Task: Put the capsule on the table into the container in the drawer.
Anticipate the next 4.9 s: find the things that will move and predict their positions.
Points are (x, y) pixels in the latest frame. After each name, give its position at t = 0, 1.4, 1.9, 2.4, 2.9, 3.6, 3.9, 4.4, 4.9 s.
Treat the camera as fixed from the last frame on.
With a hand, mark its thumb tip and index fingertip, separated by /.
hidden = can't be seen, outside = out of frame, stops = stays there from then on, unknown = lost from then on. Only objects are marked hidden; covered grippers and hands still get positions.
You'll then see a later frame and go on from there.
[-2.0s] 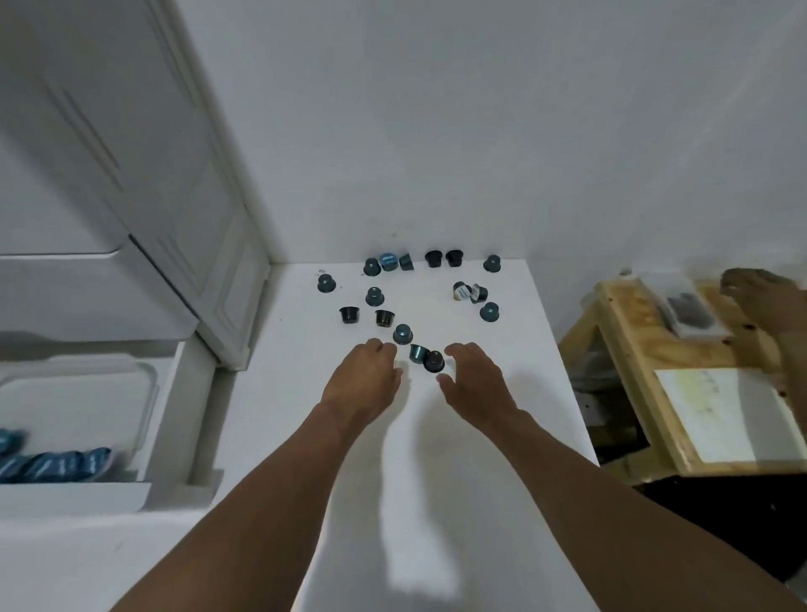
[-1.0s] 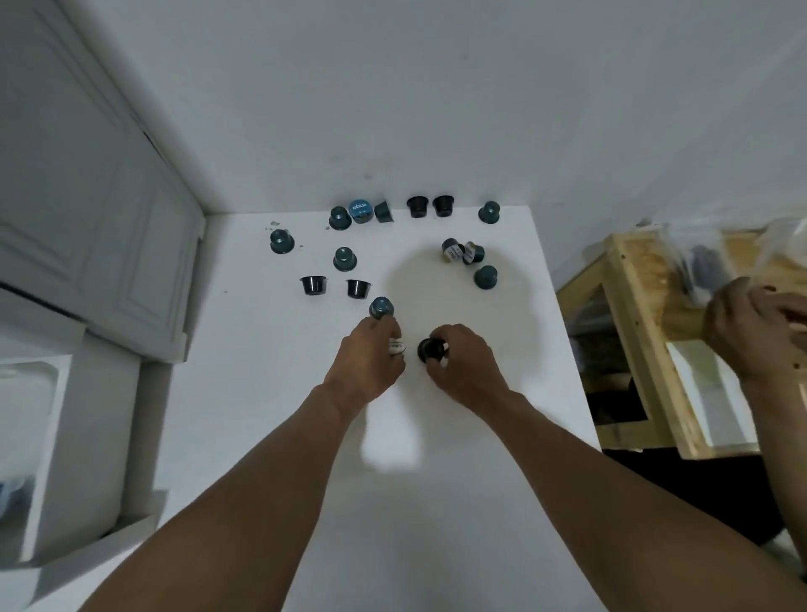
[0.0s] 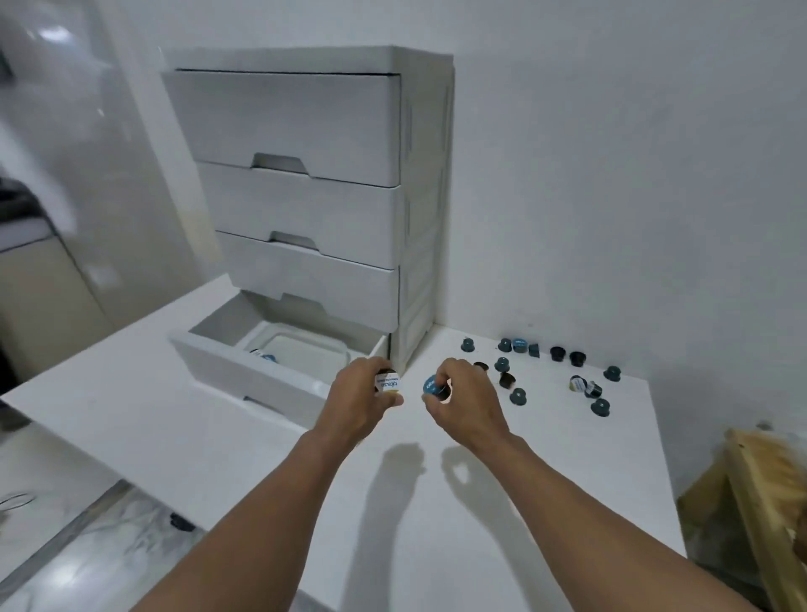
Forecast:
teal capsule with white lid: (387, 381) (256, 316) (286, 345) (285, 352) (285, 355) (279, 360) stops
black capsule with blue lid: (436, 387) (296, 335) (307, 358) (306, 362) (303, 363) (292, 367) stops
left hand: (401, 396)/(393, 371) (253, 326)/(266, 312) (286, 348)/(300, 342) (284, 356)/(297, 350) (282, 358)/(296, 353) (277, 357)/(288, 357) (276, 359)/(289, 357) (287, 328)/(296, 324) (329, 310)/(343, 300)
right hand: (430, 397)/(441, 389) (291, 341)/(296, 329) (302, 359)/(312, 349) (303, 362)/(310, 354) (303, 361)/(308, 353) (292, 364)/(300, 361) (291, 365)/(298, 361) (311, 337)/(325, 336) (368, 333)/(385, 327)

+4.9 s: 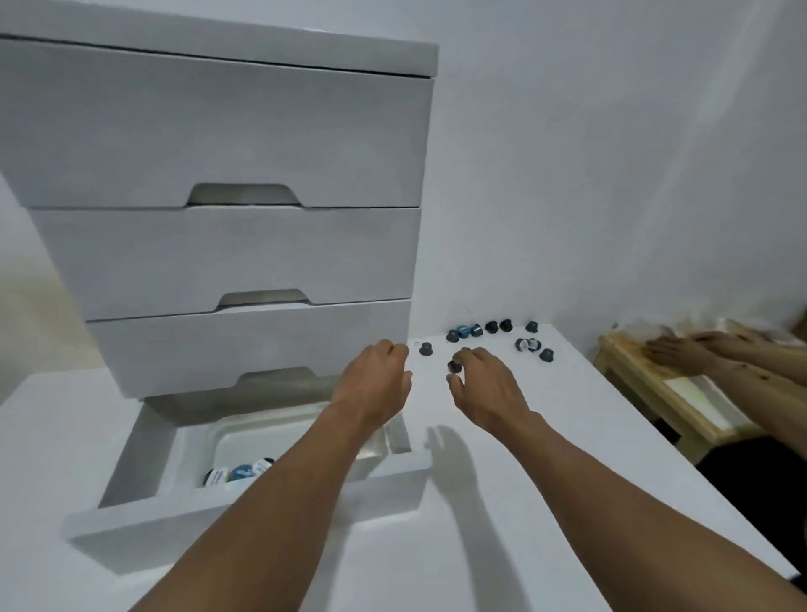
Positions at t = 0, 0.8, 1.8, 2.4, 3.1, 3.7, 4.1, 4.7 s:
black capsule with blue lid: (455, 366) (455, 366) (460, 362) (474, 352) (497, 337) (493, 389) (383, 434) (253, 452)
teal capsule with white lid: (497, 374) (497, 374) (498, 372) (498, 381) (534, 332) (525, 369) (436, 401) (319, 425)
left hand: (406, 367)/(402, 349) (516, 378)/(505, 368) (469, 360)/(460, 352) (464, 371)/(466, 368) (508, 336)/(506, 335) (508, 402)/(498, 394) (397, 439)/(376, 412) (264, 461)/(252, 434)
right hand: (455, 373)/(456, 360) (559, 381)/(555, 365) (498, 367)/(497, 358) (498, 377)/(502, 377) (535, 336)/(533, 323) (528, 378)/(513, 349) (435, 416)/(422, 392) (322, 439)/(311, 421)

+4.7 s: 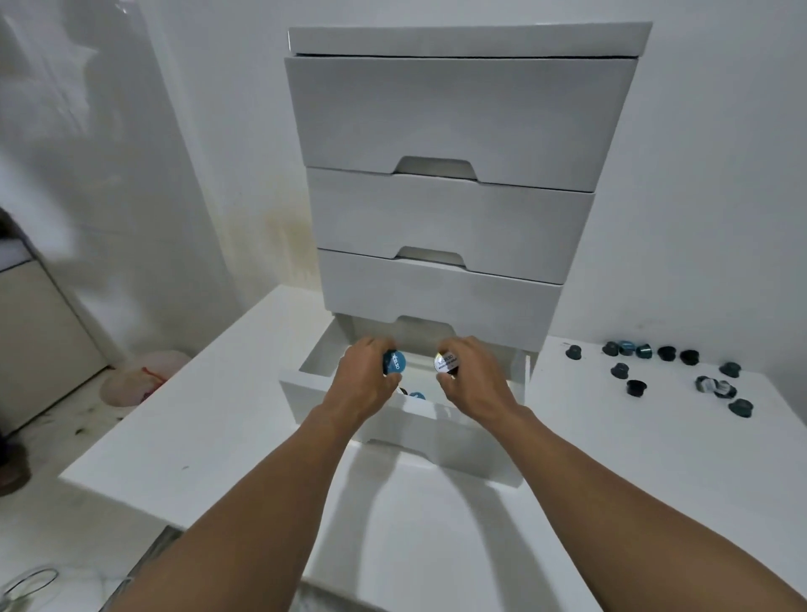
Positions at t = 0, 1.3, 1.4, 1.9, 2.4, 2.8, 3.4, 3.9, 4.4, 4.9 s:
black capsule with blue lid: (393, 362) (437, 384) (436, 385) (435, 389) (436, 401) stops
teal capsule with white lid: (445, 362) (457, 395) (456, 395) (455, 396) (453, 404) stops
left hand: (399, 372)/(396, 350) (436, 388)/(442, 378) (435, 389)/(440, 379) (436, 392)/(442, 382) (435, 396)/(443, 393) (432, 394)/(443, 390) (416, 352)/(415, 341) (422, 350)/(418, 335) (554, 385)/(557, 363) (694, 411)/(692, 386)
right hand: (444, 374)/(440, 358) (452, 400)/(452, 383) (454, 401)/(452, 384) (453, 403)/(454, 384) (454, 401)/(451, 392) (453, 403)/(450, 394) (462, 362)/(467, 354) (502, 374)/(519, 356) (653, 435)/(673, 411) (799, 429)/(802, 404)

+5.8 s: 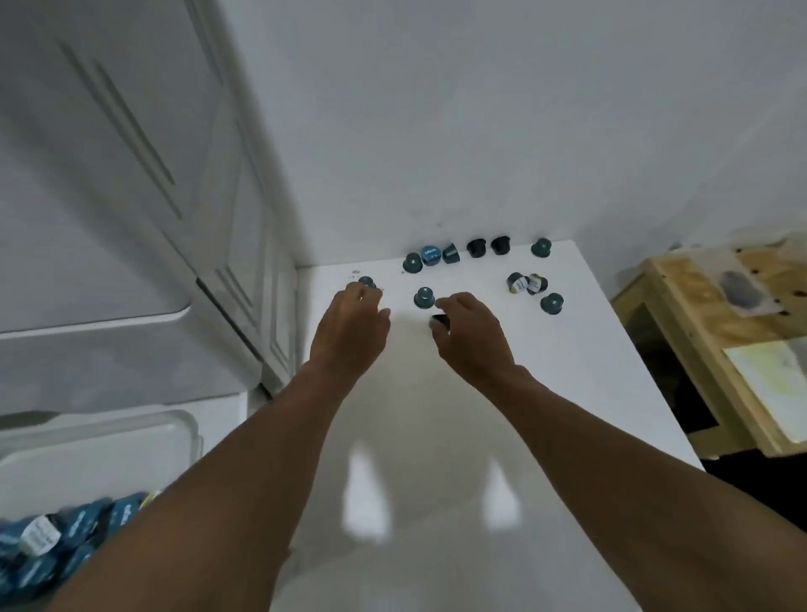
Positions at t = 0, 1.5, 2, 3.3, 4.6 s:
teal capsule with blue lid: (366, 281) hidden (409, 442) outside outside
black capsule with blue lid: (440, 322) (475, 321) (524, 409) outside (36, 483)
left hand: (379, 319)/(375, 303) (429, 327)/(415, 306) (436, 494)/(393, 442) outside outside
right hand: (437, 319)/(440, 303) (478, 327)/(470, 315) (534, 444)/(520, 373) outside (12, 509)/(30, 463)

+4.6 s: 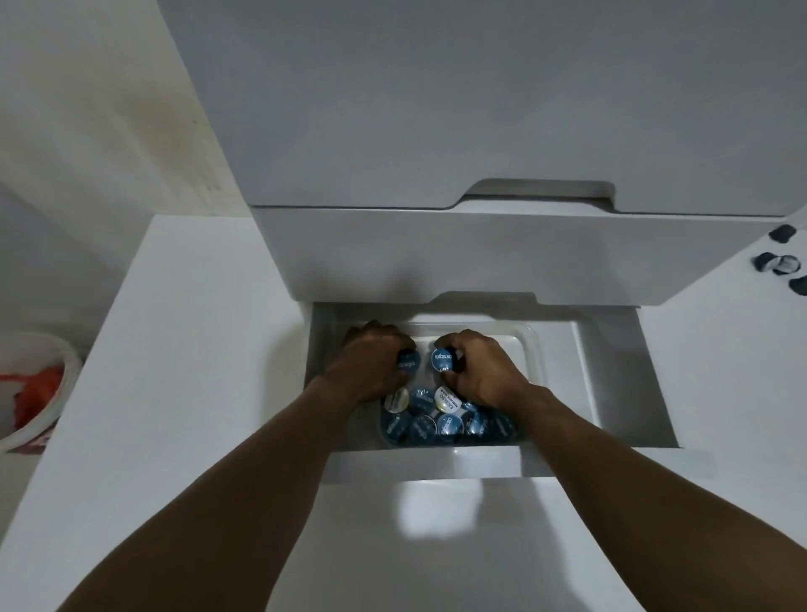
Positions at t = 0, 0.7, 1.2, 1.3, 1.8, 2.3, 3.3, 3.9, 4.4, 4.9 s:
teal capsule with blue lid: (407, 361) (401, 363) (398, 370) (398, 369) (398, 369) (393, 374) stops
black capsule with blue lid: (444, 360) (436, 361) (420, 369) (419, 369) (420, 368) (414, 372) stops
left hand: (412, 369)/(415, 345) (399, 367)/(407, 343) (395, 369)/(396, 362) (394, 368)/(395, 363) (397, 367)/(404, 347) (399, 358)/(384, 339) outside outside outside (728, 239)/(711, 229)
right hand: (440, 375)/(437, 345) (442, 368)/(431, 342) (426, 372)/(414, 349) (423, 373)/(413, 349) (420, 376)/(414, 346) (469, 351)/(466, 327) outside outside outside (770, 273)/(762, 259)

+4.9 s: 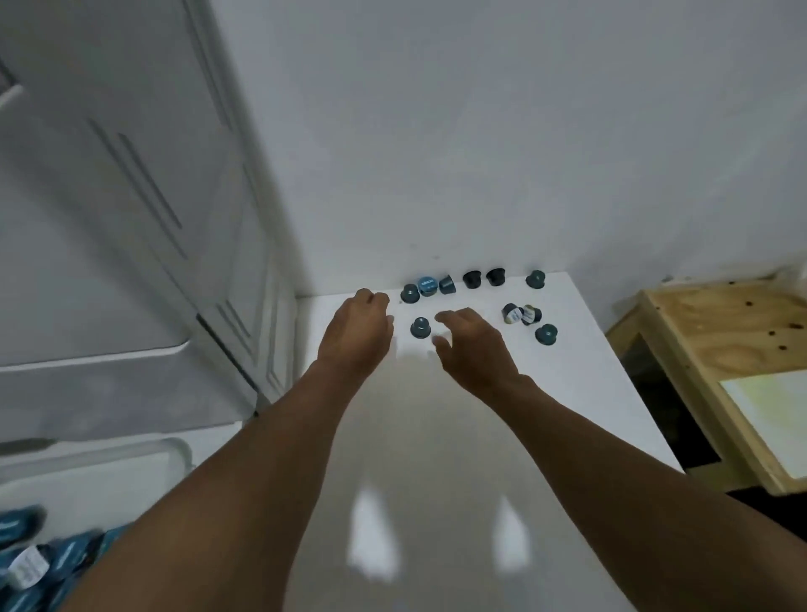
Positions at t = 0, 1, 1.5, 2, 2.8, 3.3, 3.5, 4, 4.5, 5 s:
teal capsule with white lid: (410, 293) (413, 292) (415, 313) (430, 371) outside hidden outside outside outside outside
teal capsule with blue lid: (420, 327) (432, 316) (456, 327) (513, 363) outside outside outside outside outside (39, 505)
left hand: (387, 314)/(380, 302) (412, 293)/(407, 284) (416, 313)/(415, 304) (440, 384)/(440, 344) outside unknown
right hand: (441, 344)/(440, 327) (432, 314)/(429, 309) (455, 331)/(460, 323) (511, 376)/(492, 344) outside outside outside outside outside (25, 530)/(38, 484)

